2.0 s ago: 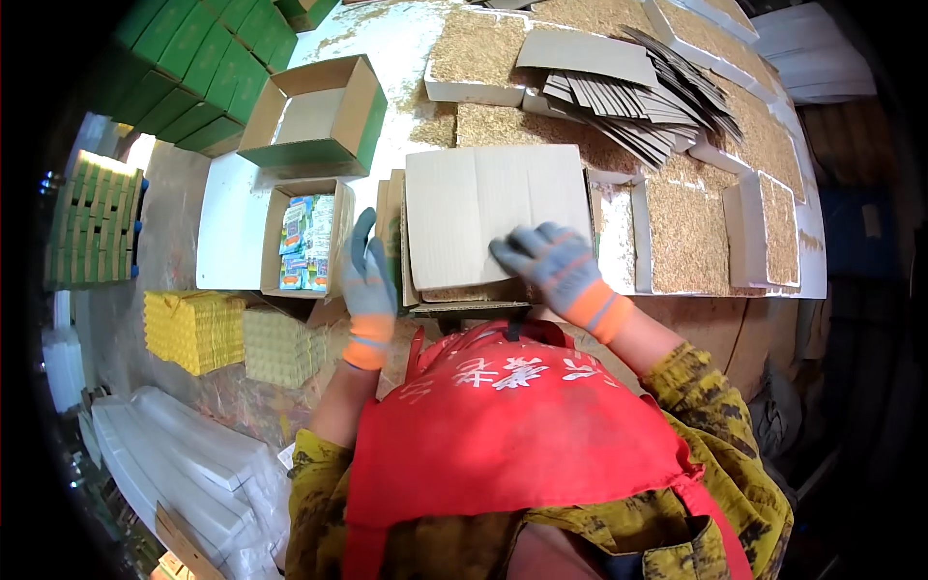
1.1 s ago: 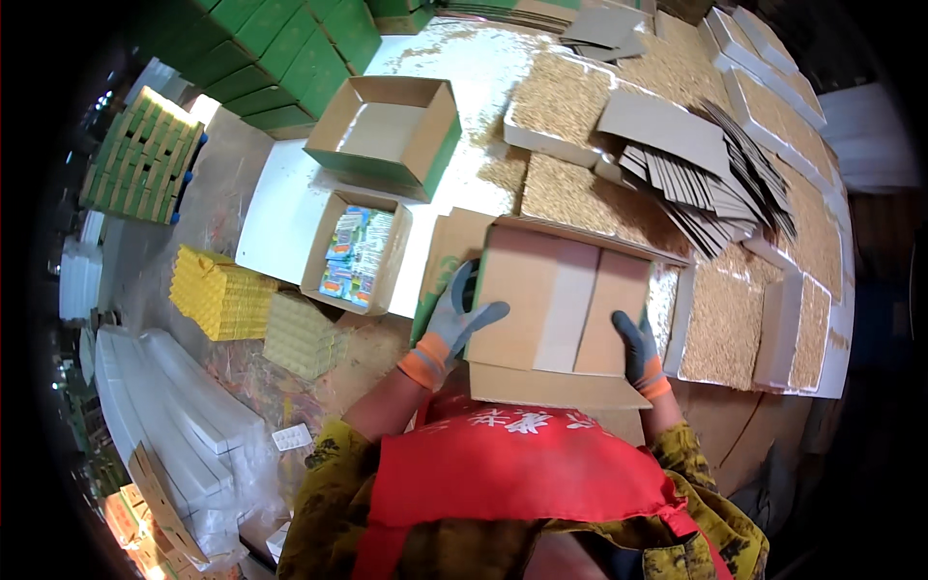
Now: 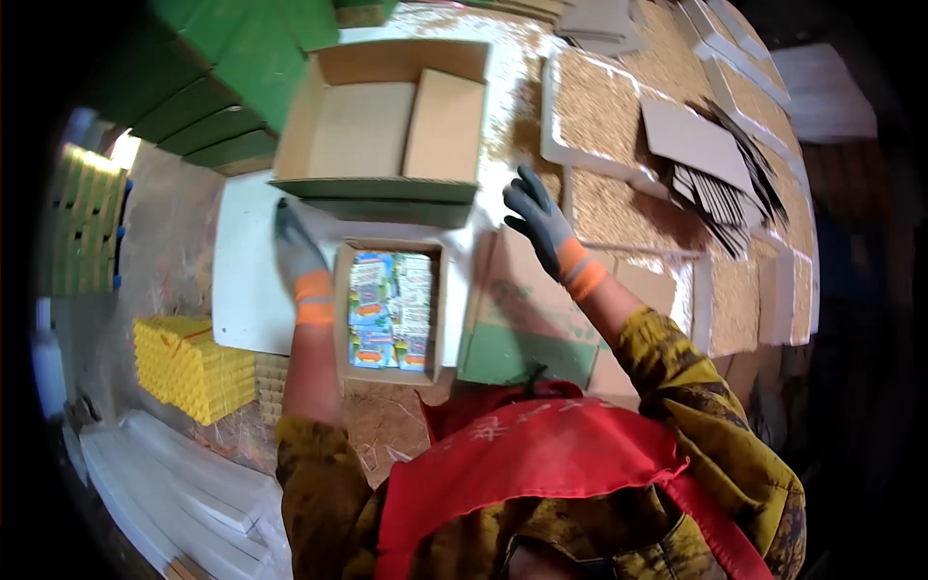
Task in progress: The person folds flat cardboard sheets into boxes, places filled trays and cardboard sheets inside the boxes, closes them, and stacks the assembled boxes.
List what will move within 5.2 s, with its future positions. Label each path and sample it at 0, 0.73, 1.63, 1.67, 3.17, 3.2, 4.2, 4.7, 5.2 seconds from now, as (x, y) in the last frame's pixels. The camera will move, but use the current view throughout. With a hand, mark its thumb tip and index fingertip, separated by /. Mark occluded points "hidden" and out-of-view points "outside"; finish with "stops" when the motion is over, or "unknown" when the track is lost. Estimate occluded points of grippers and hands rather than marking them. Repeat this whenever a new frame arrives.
green and brown cardboard box: (551, 319) (639, 315) (719, 375) (718, 375) (637, 350) (636, 345) (601, 324) (607, 342) (637, 337)
foam tray filled with husks: (790, 297) (790, 297) (790, 297) (790, 297) (790, 297) (790, 297) (796, 300) (728, 335) (614, 326)
left hand: (294, 215)/(293, 207) (496, 315)/(447, 303) (578, 347)/(567, 336) (571, 345)/(559, 338) (488, 266)/(496, 266) (501, 260)/(501, 262) (502, 288)/(475, 270) (546, 281)/(544, 271) (396, 295)/(377, 283)
right hand: (517, 195)/(521, 174) (688, 313)/(685, 298) (696, 411)/(710, 400) (705, 415)/(719, 404) (653, 402)/(654, 383) (646, 405)/(644, 387) (799, 333)/(796, 324) (770, 363)/(765, 313) (675, 341)/(677, 316)

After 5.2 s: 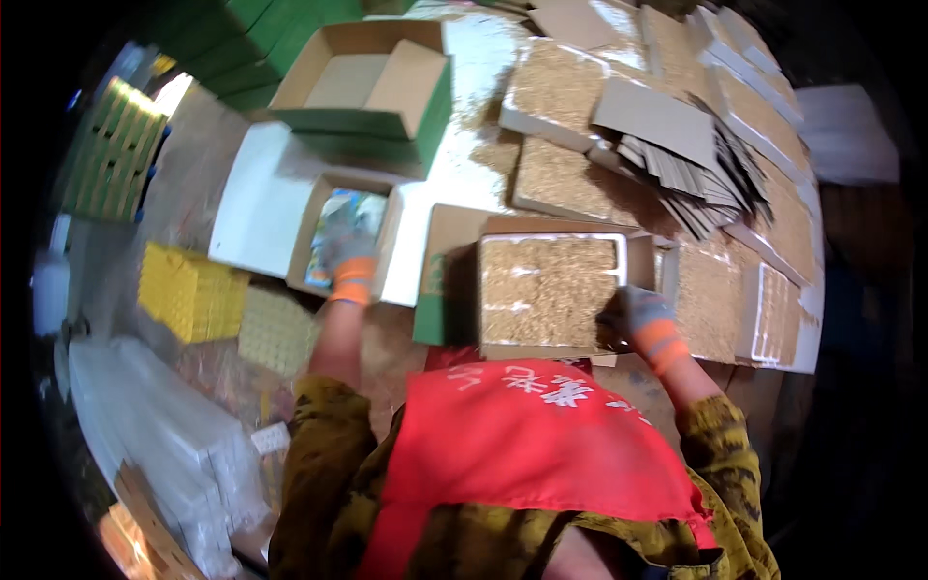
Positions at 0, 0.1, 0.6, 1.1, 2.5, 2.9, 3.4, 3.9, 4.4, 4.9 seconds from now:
green and brown cardboard box: (563, 290) (563, 290) (563, 290) (563, 290) (594, 168) (422, 46) (356, 52) stops
green and brown cardboard box: (447, 283) (447, 283) (447, 283) (447, 283) (447, 283) (447, 283) (447, 283) (512, 286) (577, 274) (540, 291)
grey cardboard sheet: (655, 120) (655, 120) (643, 115) (644, 169) hidden (400, 29) (348, 43) stops
small colorful packet: hidden hidden (314, 247) (486, 226) hidden hidden hidden hidden hidden hidden
left hand: (363, 223)/(351, 210) (346, 228)/(332, 227) (327, 245)/(314, 246) (461, 260)/(463, 235) (347, 170)/(364, 153) (280, 114)/(320, 113) (295, 144)/(289, 138) (421, 243)/(414, 236) (467, 257)/(478, 228) (477, 253)/(476, 235)
right hand: (618, 322)/(624, 297) (606, 315)/(609, 307) (672, 159)/(674, 133) (701, 246)/(692, 208) (654, 230)/(618, 212) (515, 77)/(500, 79) (473, 119)/(475, 111) (604, 297)/(625, 293) (680, 285)/(709, 268) (592, 367)/(600, 345)

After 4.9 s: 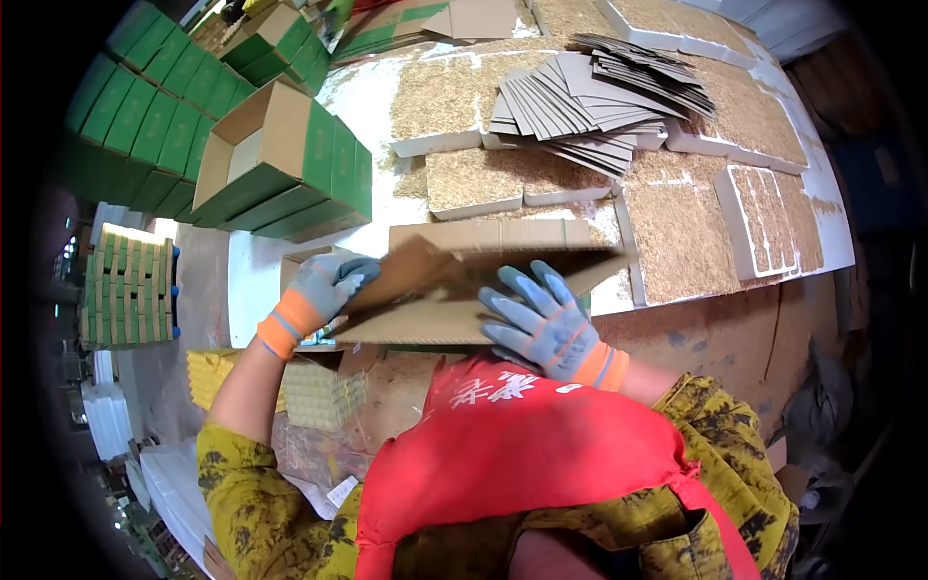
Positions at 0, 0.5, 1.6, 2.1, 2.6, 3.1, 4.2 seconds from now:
green and brown cardboard box: (471, 290) (448, 287) (473, 286) (458, 295) (477, 281) (462, 334) (492, 293)
foam tray filled with husks: (679, 239) (679, 239) (679, 239) (670, 248) (669, 269) (498, 285) (491, 293)
left hand: (370, 282)/(372, 265) (437, 298)/(441, 302) (354, 254)/(395, 249) (381, 278)/(379, 265) (405, 251)/(402, 255) (413, 251)/(426, 245) (312, 316)/(309, 322)
right hand: (507, 352)/(500, 328) (503, 331)/(487, 297) (553, 350)/(537, 316) (674, 278)/(700, 299) (725, 319)/(723, 292) (551, 270)/(563, 215) (584, 109)/(588, 105)

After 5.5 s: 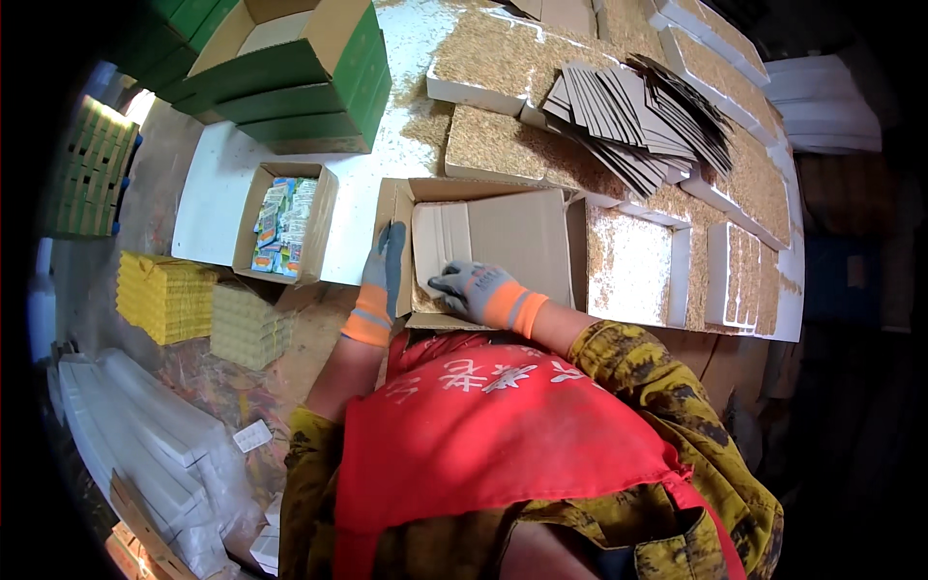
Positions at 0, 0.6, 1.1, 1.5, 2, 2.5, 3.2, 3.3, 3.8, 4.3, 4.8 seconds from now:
green and brown cardboard box: (478, 254) (488, 257) (505, 258) (505, 14) (261, 20) (261, 8) stops
green and brown cardboard box: (397, 207) (397, 207) (397, 207) (397, 207) (397, 207) (463, 251) (530, 274) (531, 277) (568, 232) (541, 250) (530, 249)
grey cardboard sheet: (493, 249) (486, 259) (508, 257) outside (234, 15) outside stops
left hand: (398, 227)/(405, 227) (403, 230)/(426, 223) (447, 260)/(424, 233) (172, 139)/(175, 126) (204, 106)/(212, 101) (388, 233)/(363, 220) (440, 255)/(415, 251) (433, 253)/(417, 256) (395, 198)/(409, 174) (409, 216)/(421, 210) (422, 301)/(440, 250)
right hand: (454, 306)/(435, 275) (563, 262)/(549, 226) (558, 259)/(573, 225) (603, 88)/(558, 69) outside (577, 248)/(600, 241) (602, 280)/(636, 274) (614, 271)/(629, 271) (624, 240)/(626, 222) (519, 289)/(534, 235) (532, 282)/(519, 258)

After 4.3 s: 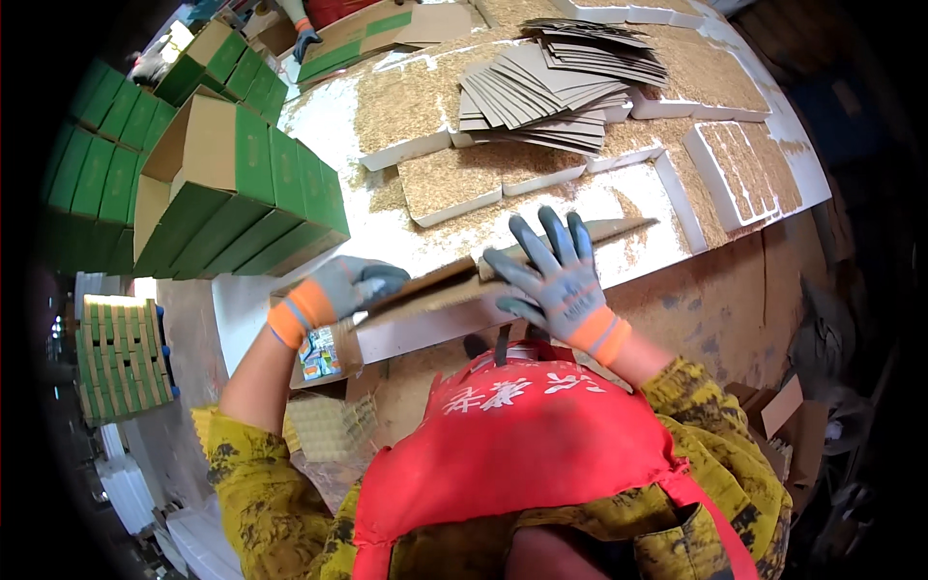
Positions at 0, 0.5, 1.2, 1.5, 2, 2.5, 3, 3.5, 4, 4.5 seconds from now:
green and brown cardboard box: (486, 273) (494, 269) (432, 261) (453, 278) (467, 268) (454, 256) (471, 250) (462, 276) (465, 262) (454, 266)
foam tray filled with husks: (734, 173) (734, 173) (734, 173) (734, 173) (734, 173) (734, 173) (734, 173) (734, 173) (734, 157) (695, 185)
left hand: (391, 288)/(402, 276) (442, 349)/(439, 298) (354, 264)/(341, 255) (421, 296)/(418, 292) (444, 372)/(445, 334) (428, 268)/(374, 241) (358, 284)/(363, 255) (376, 266)/(374, 254) (382, 270)/(380, 264) (376, 265)/(372, 263)
right hand: (510, 304)/(495, 253) (526, 289)/(504, 274) (534, 317)/(531, 301) (521, 342)/(499, 318) (547, 341)/(530, 319) (501, 232)/(498, 179) (579, 196)/(557, 191) (551, 348)/(536, 319) (755, 181)/(775, 195) (743, 253)/(736, 232)

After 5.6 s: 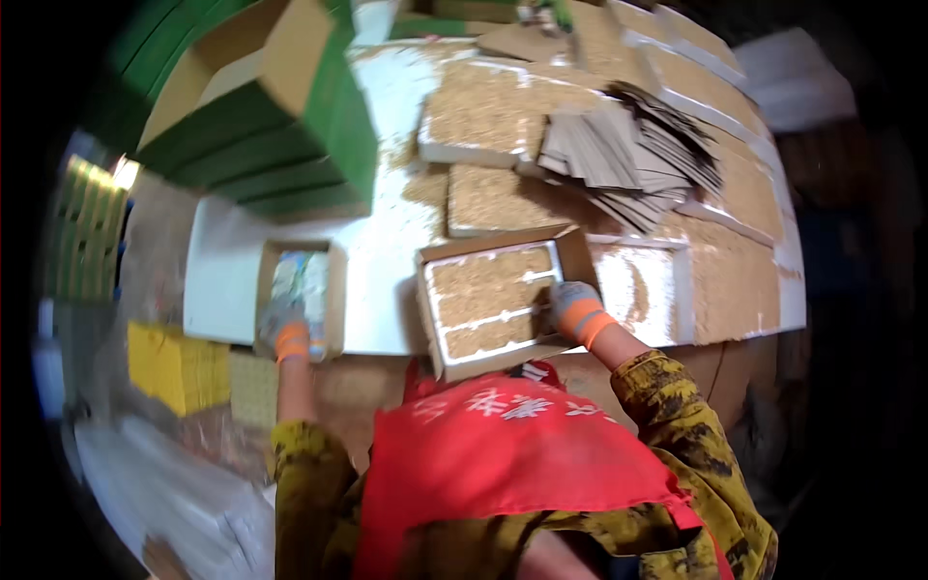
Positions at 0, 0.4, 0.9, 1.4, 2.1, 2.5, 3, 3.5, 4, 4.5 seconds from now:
green and brown cardboard box: (505, 302) (505, 302) (505, 302) (505, 302) (516, 304) (527, 290) outside (276, 20) (266, 10) hidden
grey cardboard sheet: hidden (645, 154) (641, 148) (567, 193) (525, 305) (530, 293) outside (254, 17) hidden hidden
foam tray filled with husks: (496, 302) (519, 299) (519, 299) (519, 299) hidden hidden hidden hidden hidden hidden
small colorful packet: hidden (279, 306) (272, 307) (499, 288) hidden hidden hidden hidden hidden hidden
left hand: (315, 285)/(306, 279) (294, 305)/(283, 310) (268, 297)/(275, 304) (463, 308)/(467, 274) (460, 306)/(446, 289) (477, 301)/(449, 269) (161, 151)/(174, 135) (207, 129)/(208, 123) (329, 241)/(333, 223) (496, 353)/(492, 350)
right hand: (555, 322)/(567, 302) (679, 195)/(674, 173) (670, 201)/(664, 180) (631, 245)/(635, 233) (589, 288)/(591, 264) (583, 287)/(576, 269) (613, 87)/(554, 63) (344, 2)/(377, 13) (476, 310)/(474, 305) (595, 441)/(593, 433)

